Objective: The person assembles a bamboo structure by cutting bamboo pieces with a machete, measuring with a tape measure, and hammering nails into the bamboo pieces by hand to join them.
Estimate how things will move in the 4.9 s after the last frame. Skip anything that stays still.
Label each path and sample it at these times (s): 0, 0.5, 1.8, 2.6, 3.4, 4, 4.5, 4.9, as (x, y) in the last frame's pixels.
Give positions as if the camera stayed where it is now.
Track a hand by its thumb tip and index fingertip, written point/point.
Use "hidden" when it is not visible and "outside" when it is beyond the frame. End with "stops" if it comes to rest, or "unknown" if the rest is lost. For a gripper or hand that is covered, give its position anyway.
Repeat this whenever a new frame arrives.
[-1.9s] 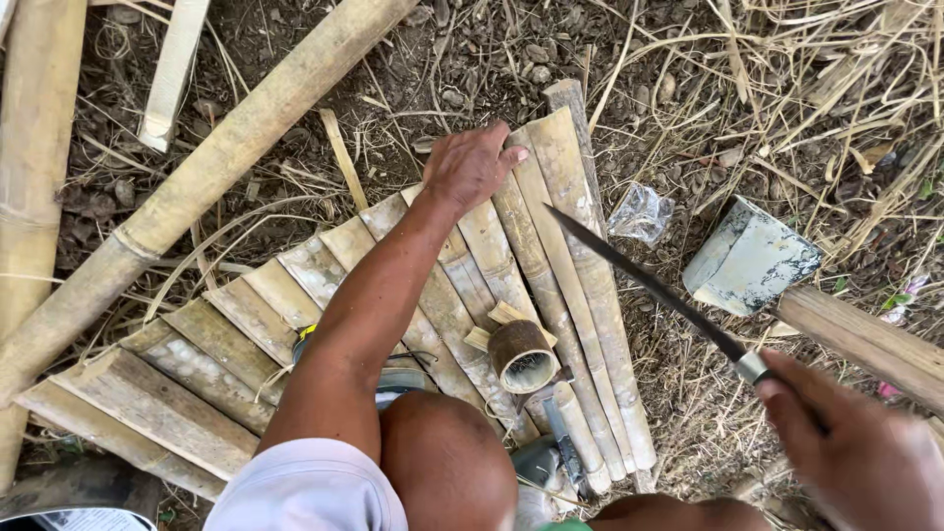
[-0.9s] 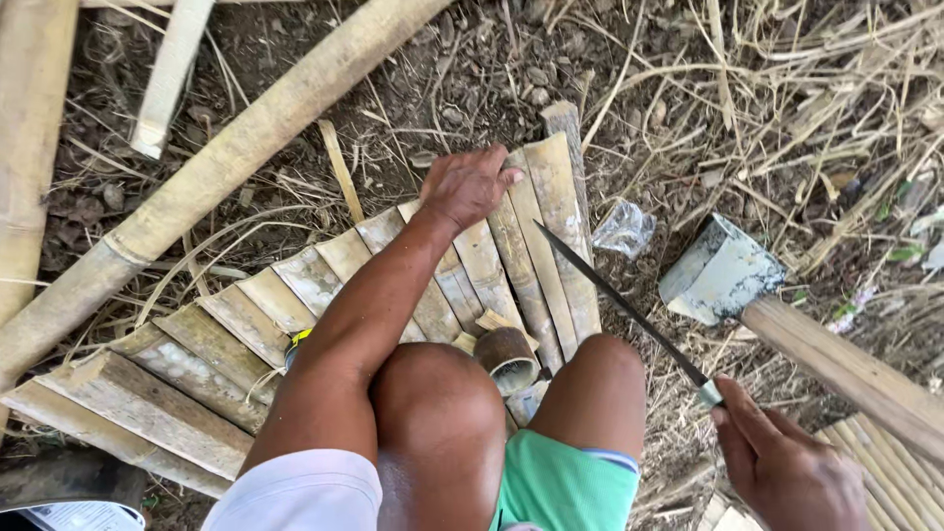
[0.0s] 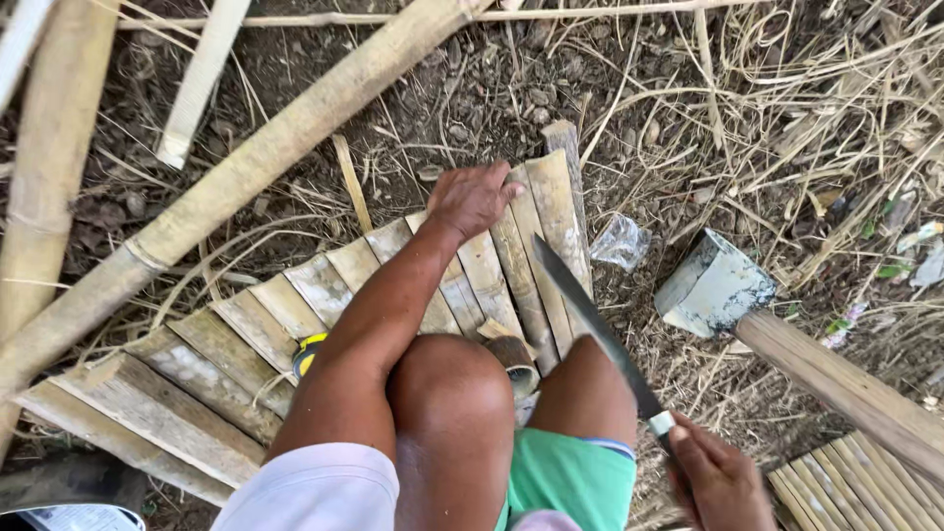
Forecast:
machete with black handle: (612, 347) (615, 354) (766, 282) (750, 262) stops
claw hammer with grey-blue handle: (565, 440) (565, 440) (565, 440) (795, 403) (786, 305) (763, 357) (793, 337) (787, 267)
small metal nail: hidden hidden hidden (655, 297) (630, 277) (606, 146) stops
left hand: (525, 184)/(502, 184) (514, 184)/(492, 183) (614, 348)/(609, 339) (648, 295)/(640, 294) (617, 293)/(616, 287) (604, 147)/(607, 137) (589, 151)/(592, 151) (592, 151)/(598, 149)
right hand: (675, 434)/(658, 421) (666, 432)/(649, 418) (688, 375)/(709, 364) (658, 394)/(659, 400) (657, 306)/(655, 322) (635, 359)/(634, 367) (644, 370)/(648, 364) (657, 303)/(673, 285)

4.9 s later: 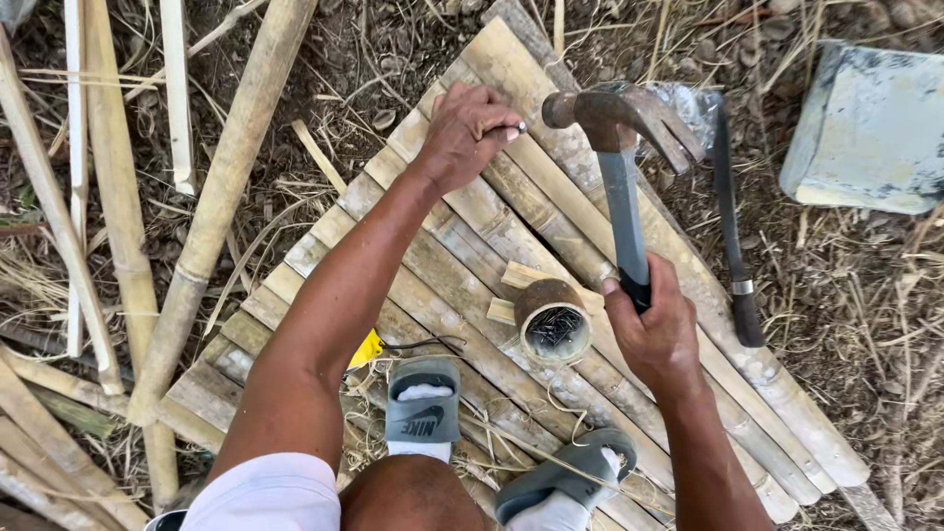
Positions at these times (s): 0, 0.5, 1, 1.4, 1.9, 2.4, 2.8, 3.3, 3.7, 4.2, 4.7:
claw hammer with grey-blue handle: (627, 224) (578, 224) (528, 236) (555, 261) (554, 258) (562, 259) (542, 269) (535, 227) (540, 211) (610, 285) (583, 319)
left hand: (515, 139)/(520, 134) (513, 137)/(518, 132) (514, 137)/(520, 126) (507, 105)/(491, 64) (498, 97)/(461, 90) (494, 96)/(462, 81) (497, 99)/(463, 95) (498, 94)/(462, 90) (501, 89)/(466, 85) (502, 96)/(467, 77) (496, 96)/(463, 93)
right hand: (610, 285)/(632, 259) (525, 296)/(541, 287) (496, 284)/(520, 272) (505, 305)/(523, 292) (503, 295)/(525, 287) (507, 300)/(527, 293) (491, 298)/(510, 293) (497, 275)/(515, 272) (503, 263)/(526, 258) (525, 315)/(538, 312) (519, 311)/(532, 316)

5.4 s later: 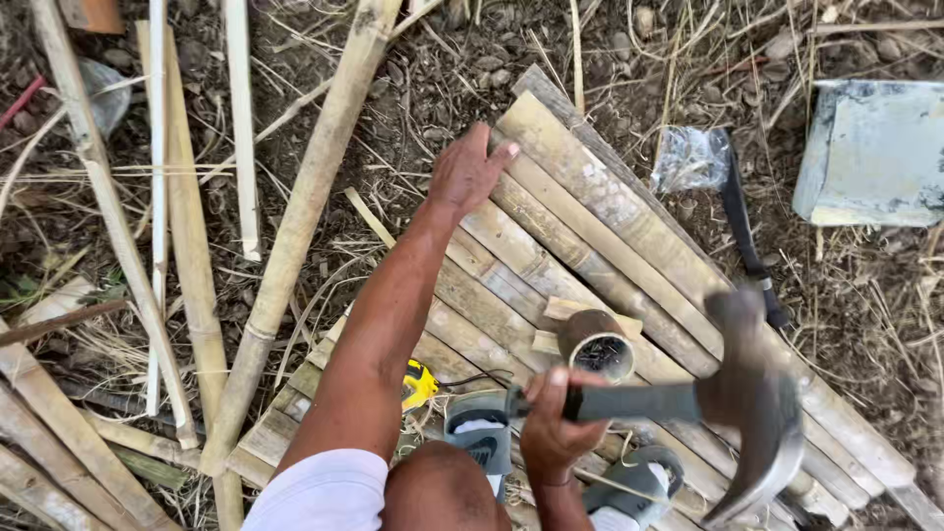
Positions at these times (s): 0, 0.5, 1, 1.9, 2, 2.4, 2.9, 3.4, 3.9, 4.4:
claw hammer with grey-blue handle: (649, 401) (583, 340) (534, 285) outside outside (703, 458) (709, 456) (709, 456) (709, 456) (695, 470)
chisel with frayed wooden handle: (798, 479) (798, 479) (798, 479) (798, 479) (798, 479) (798, 479) (925, 512) outside outside outside
left hand: (513, 151)/(488, 151) (504, 148)/(489, 161) (501, 150)/(491, 169) (482, 113)/(462, 116) (492, 109)/(465, 98) (647, 214)/(658, 181) (680, 342)/(694, 319) (695, 340)/(743, 284) (903, 460)/(873, 428) (797, 449)/(803, 437)
right hand: (551, 358)/(556, 366) (523, 333)/(540, 324) (514, 313)/(525, 312) outside outside (674, 468)/(688, 464) (728, 458)/(726, 472) (799, 523)/(807, 529) outside (678, 457)/(697, 451)

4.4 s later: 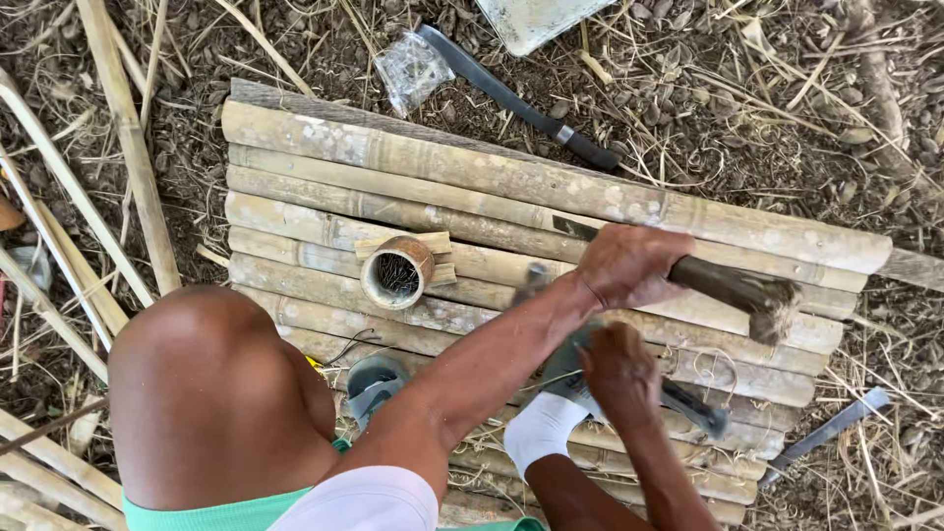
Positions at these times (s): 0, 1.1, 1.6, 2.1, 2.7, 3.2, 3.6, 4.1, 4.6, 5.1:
claw hammer with grey-blue handle: (612, 361) (823, 457) (771, 394) (810, 331) (864, 276) (739, 120) (698, 144) (776, 284) (894, 404) (876, 439)
chisel with frayed wooden handle: (686, 271) (655, 287) (660, 232) (598, 118) (598, 123) (592, 132) (595, 143) (616, 108) (688, 253) (672, 275)
left hand: (687, 284)/(679, 266) (666, 282)/(658, 269) (666, 250)/(655, 230) (632, 139)/(620, 145) (627, 146)/(614, 151) (612, 141)/(600, 147) (619, 146)/(605, 149) (642, 121)/(616, 123) (694, 257)/(683, 241) (672, 289)/(666, 273)
right hand: (579, 354)/(596, 338) (777, 419)/(766, 429) (716, 380)/(718, 390) (751, 317)/(753, 340) (810, 261)/(806, 282) (735, 193)/(742, 192) (712, 192)/(722, 180) (732, 296)/(751, 301) (838, 379)/(853, 391) (817, 412)/(833, 430)

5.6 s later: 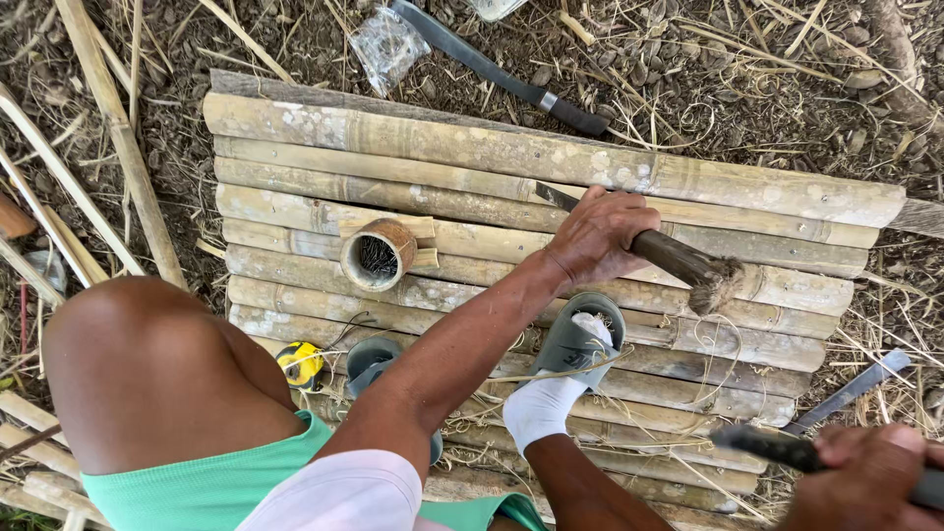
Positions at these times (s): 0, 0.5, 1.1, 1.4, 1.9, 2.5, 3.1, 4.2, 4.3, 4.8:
claw hammer with grey-blue handle: (885, 475) (849, 429) (887, 455) (901, 475) (917, 497) (836, 455) (694, 346) (657, 315) (654, 313) (664, 313)
chisel with frayed wooden handle: (646, 243) (636, 238) (653, 273) (651, 272) (650, 270) (650, 266) (648, 245) (559, 285) stops
left hand: (653, 257)/(642, 246) (651, 256)/(640, 249) (656, 285)/(654, 280) (649, 276)/(651, 271) (648, 275)/(650, 268) (650, 279)/(648, 267) (653, 261)/(645, 251) (420, 292)/(417, 299) (375, 279)/(372, 282) (377, 305)/(377, 306)
right hand: (873, 434)/(870, 445) (809, 379)/(807, 395) (862, 417)/(883, 436) (863, 430)/(881, 445) (879, 463)/(886, 461) (824, 418)/(814, 436) (697, 357)/(707, 362) (636, 316)/(634, 308) (633, 319)/(633, 309) (640, 317)/(646, 314)

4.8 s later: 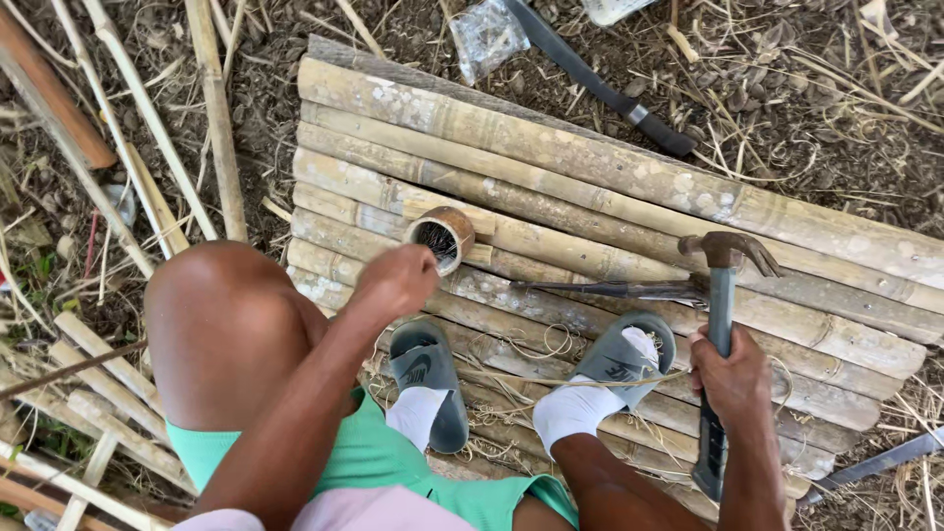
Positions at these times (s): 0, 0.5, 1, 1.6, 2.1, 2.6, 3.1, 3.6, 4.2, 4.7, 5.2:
claw hammer with grey-blue handle: (718, 336) (666, 330) (684, 321) (666, 304) (656, 302) (676, 305) (681, 336) (722, 309) (642, 294) (676, 286) (657, 284)
small metal nail: (440, 261) (635, 360) (600, 221) (602, 202) (603, 205) (588, 191) hidden hidden hidden hidden hidden
left hand: (433, 271)/(430, 272) (632, 373)/(628, 361) (596, 233)/(596, 219) (599, 205)/(601, 194) (601, 210)/(602, 202) (589, 195)/(595, 190) (604, 159)/(590, 139) (606, 150)/(588, 145) (606, 144)/(590, 139) (599, 141)/(585, 136) (550, 204)/(556, 134)
right hand: (693, 336)/(697, 335) (637, 350)/(642, 343) (647, 362)/(655, 350) (653, 349)/(662, 347) (643, 350)/(653, 348) (656, 354)/(671, 348) (660, 365)/(678, 356) (668, 350)/(677, 355) (649, 342)/(662, 345) (658, 336)/(675, 341) (649, 333)/(665, 339)

